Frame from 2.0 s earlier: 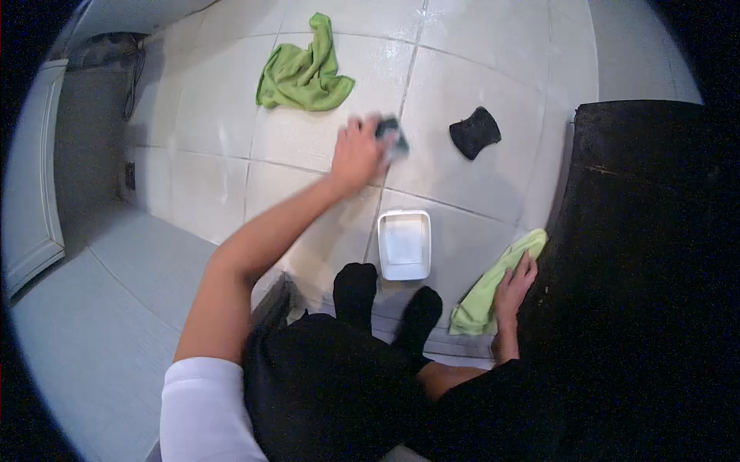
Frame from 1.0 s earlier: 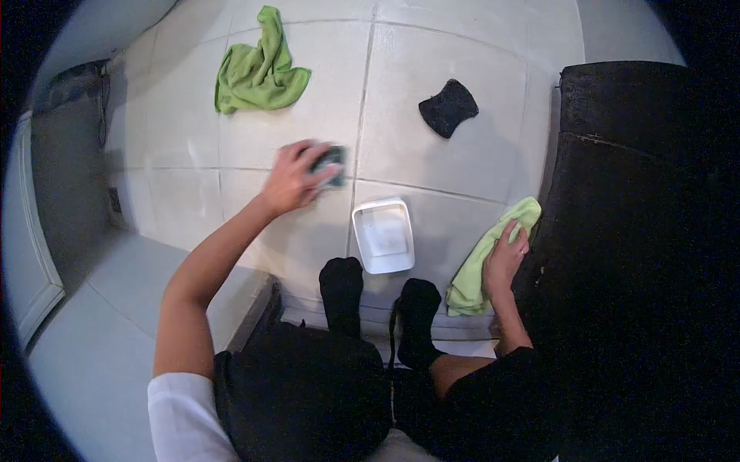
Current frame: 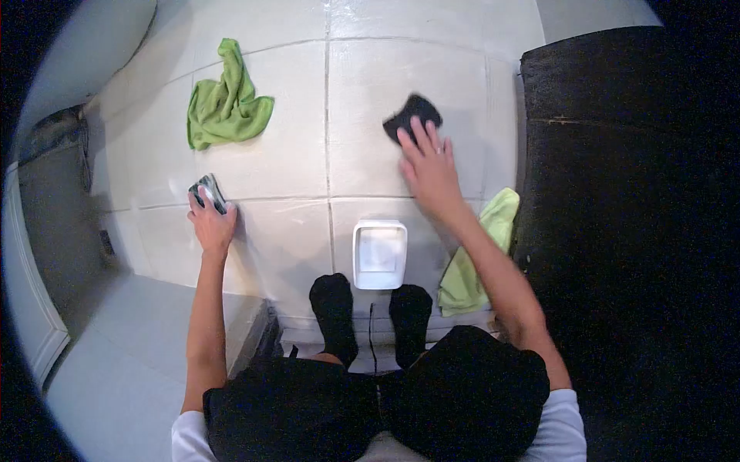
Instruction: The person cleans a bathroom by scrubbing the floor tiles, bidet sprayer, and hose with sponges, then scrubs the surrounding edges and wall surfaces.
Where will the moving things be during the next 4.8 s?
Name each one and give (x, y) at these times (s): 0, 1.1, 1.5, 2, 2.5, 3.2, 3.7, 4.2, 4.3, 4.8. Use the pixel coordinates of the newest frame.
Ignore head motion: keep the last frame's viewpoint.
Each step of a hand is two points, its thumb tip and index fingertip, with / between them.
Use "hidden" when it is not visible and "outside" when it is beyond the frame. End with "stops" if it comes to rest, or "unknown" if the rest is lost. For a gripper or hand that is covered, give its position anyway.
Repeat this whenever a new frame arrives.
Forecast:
soapy green rectangular sponge: (208, 194) (239, 166) (238, 166) (237, 164) (236, 162) (234, 163) (233, 162) (235, 161) stops
black hourglass-shaped sponge: (412, 120) (402, 102) (440, 70) (435, 83) (469, 31) (476, 37) (492, 2) (292, 5) (261, 43) (459, 114)
left hand: (223, 206)/(198, 187) (262, 192)/(235, 157) (261, 193)/(235, 156) unknown
right hand: (403, 165)/(403, 131) (407, 118)/(414, 103) (441, 86)/(447, 73) (441, 97)/(443, 88) (465, 33)/(470, 35) (468, 46)/(479, 38) (470, 11)/outside (276, 44)/(286, 12) (256, 89)/(253, 58) (421, 149)/(459, 115)

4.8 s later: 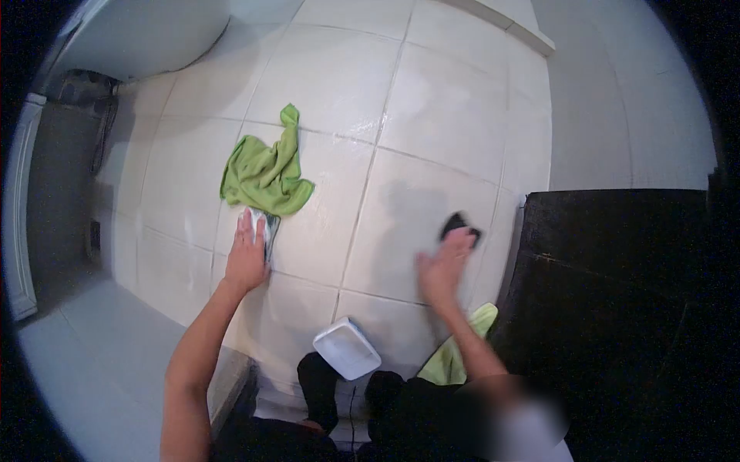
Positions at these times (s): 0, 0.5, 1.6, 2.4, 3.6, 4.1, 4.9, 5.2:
soapy green rectangular sponge: (260, 229) (259, 233) (313, 292) (185, 261) (182, 259) (180, 253) (194, 249) (213, 238)
black hourglass-shaped sponge: (460, 231) (475, 223) (453, 254) stops
darker green cloth: (266, 173) (266, 173) (266, 173) (266, 173) (394, 180) (361, 152) (444, 186) (439, 183)
white plastic tub: (347, 349) (347, 349) (347, 349) (437, 296) (402, 320) stops
left hand: (265, 262)/(258, 218) (272, 264)/(252, 227) (306, 309)/(317, 285) (234, 227)/(205, 201) (208, 265)/(203, 235) (198, 268)/(198, 243) (211, 260)/(183, 239) (230, 255)/(206, 225)
right hand: (420, 253)/(458, 230) (449, 242)/(472, 220) (398, 325)/(402, 298) (452, 282)/(448, 267) (388, 187)/(419, 150) (349, 179)/(357, 146) (448, 201)/(458, 179) (435, 202)/(457, 171)

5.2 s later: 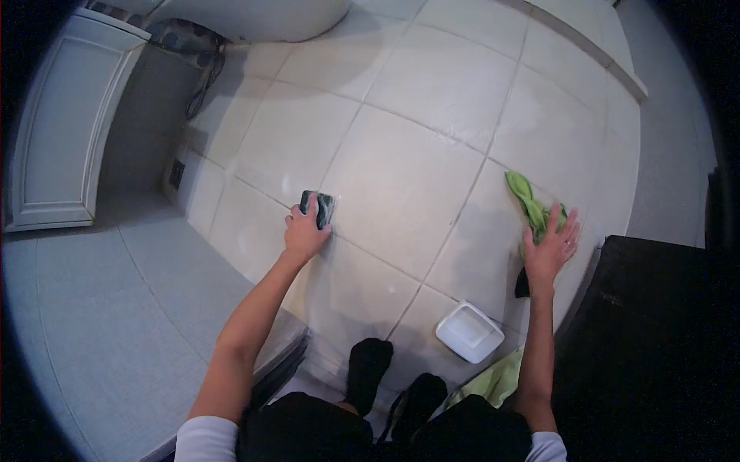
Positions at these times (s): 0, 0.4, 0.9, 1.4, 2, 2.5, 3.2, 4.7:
left hand: (327, 229)/(310, 195) (327, 232)/(313, 198) (324, 230)/(313, 200) (254, 59)/(221, 51) outside outside unknown
right hand: (532, 229)/(557, 205) (433, 175)/(454, 136) (380, 147)/(430, 110) (384, 143)/(433, 111) outside outside stops

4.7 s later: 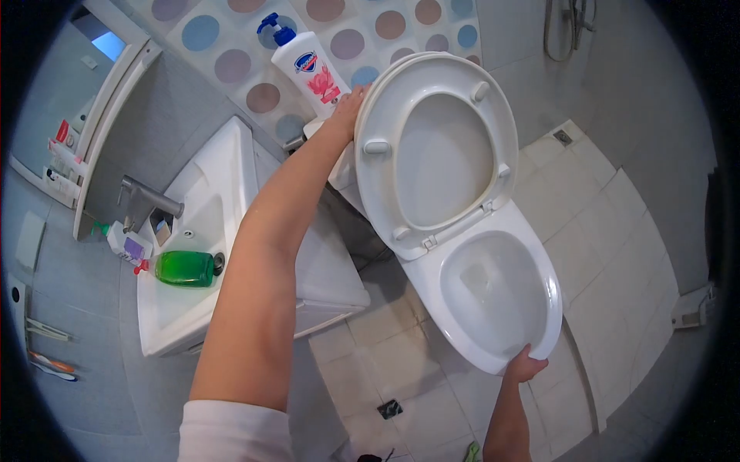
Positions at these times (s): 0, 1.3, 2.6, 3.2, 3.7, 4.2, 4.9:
chrome bidet sprayer with hose: (294, 144) (300, 146) (395, 454) outside outside outside outside
left hand: (374, 116)/(378, 89) (292, 146)/(293, 133) (395, 458)/(401, 457) outside outside outside outside
right hand: (530, 346)/(543, 356) (530, 344)/(543, 355) outside/(418, 456) outside outside outside outside

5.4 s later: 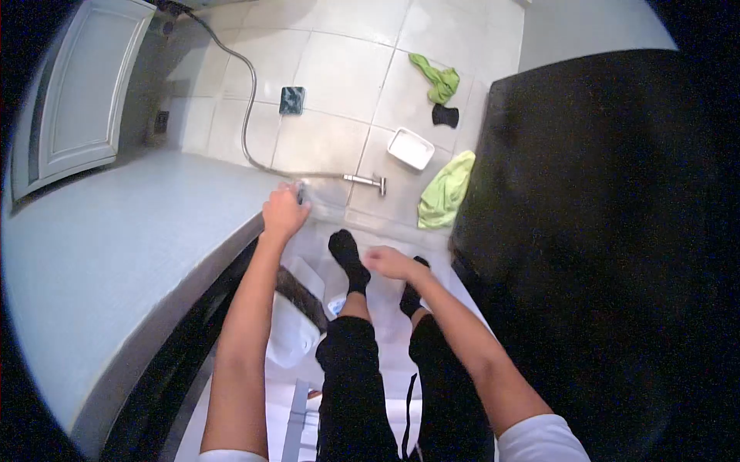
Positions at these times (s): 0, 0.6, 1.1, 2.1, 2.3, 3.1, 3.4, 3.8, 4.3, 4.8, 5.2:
black hourglass-shaped sponge: (445, 115) (445, 115) (445, 115) (445, 115) (445, 115) (445, 115) (445, 115) (445, 115) (406, 127) (367, 140) (384, 99)
pale green cloth: (445, 192) (445, 184) (437, 233) hidden hidden hidden hidden hidden hidden hidden hidden
white plastic tub: (410, 149) (410, 149) (410, 149) (410, 149) (410, 149) (407, 118) (399, 114) (402, 112) (413, 123) (398, 160) (398, 160)
chrome bidet sprayer with hose: (367, 182) (374, 177) (352, 147) (363, 128) (360, 127) (360, 126) (363, 126) (363, 127) (346, 124) (344, 123) (344, 114)
left hand: (306, 202)/(292, 189) (372, 182)/(375, 169) (352, 141)/(358, 150) (360, 112)/(370, 125) (362, 113)/(370, 127) (367, 112)/(370, 122) (373, 115)/(374, 124) (372, 114)/(373, 124) (347, 108)/(352, 116) (350, 111)/(353, 117) (348, 100)/(351, 106)
right hand: (362, 264)/(364, 262) (441, 152)/(457, 140) (446, 223)/(442, 221) (451, 330)/(455, 330) (451, 238)/(449, 234) (431, 116)/(429, 102) (422, 111)/(422, 97) (422, 106)/(423, 97) (434, 116)/(434, 107) (361, 144)/(361, 131) (378, 105)/(382, 91)

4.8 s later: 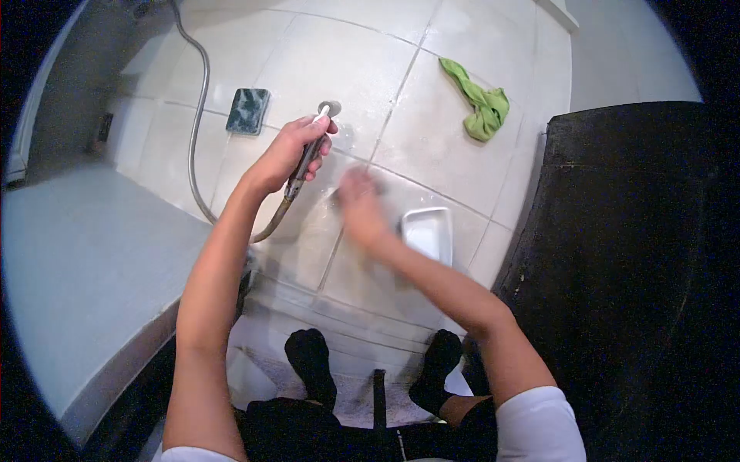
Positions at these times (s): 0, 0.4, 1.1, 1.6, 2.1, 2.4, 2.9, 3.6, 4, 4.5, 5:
soapy green rectangular sponge: (247, 111) (247, 111) (247, 111) (247, 111) (247, 111) (247, 111) (254, 103) (232, 99) (271, 87) (272, 67) (245, 72)
black hourglass-shaped sponge: (358, 193) (394, 118) (409, 107) (409, 107) (344, 159) (455, 132) (420, 130) (440, 129) (434, 122) (439, 122) (449, 124)
darker green cloth: (481, 104) (481, 104) (525, 121) (496, 252) (505, 212) stops
chrome bidet sprayer with hose: (312, 144) (313, 130) (323, 150) (332, 159) (317, 154) (353, 249) (356, 303) stops
left hand: (327, 119)/(333, 138) (326, 100)/(332, 119) (344, 126)/(344, 144) (350, 137)/(353, 153) (329, 141)/(334, 147) (361, 263)/(357, 257) (263, 99)/(243, 84) (247, 96)/(230, 87) (286, 88)/(274, 70) (297, 68)/(269, 55) (268, 59)/(239, 62)
right hand: (347, 200)/(348, 178) (381, 135)/(388, 112) (536, 130)/(540, 118) (505, 259)/(501, 242) (338, 184)/(326, 155) (446, 148)/(463, 122) (421, 157)/(416, 131) (442, 171)/(437, 141) stops

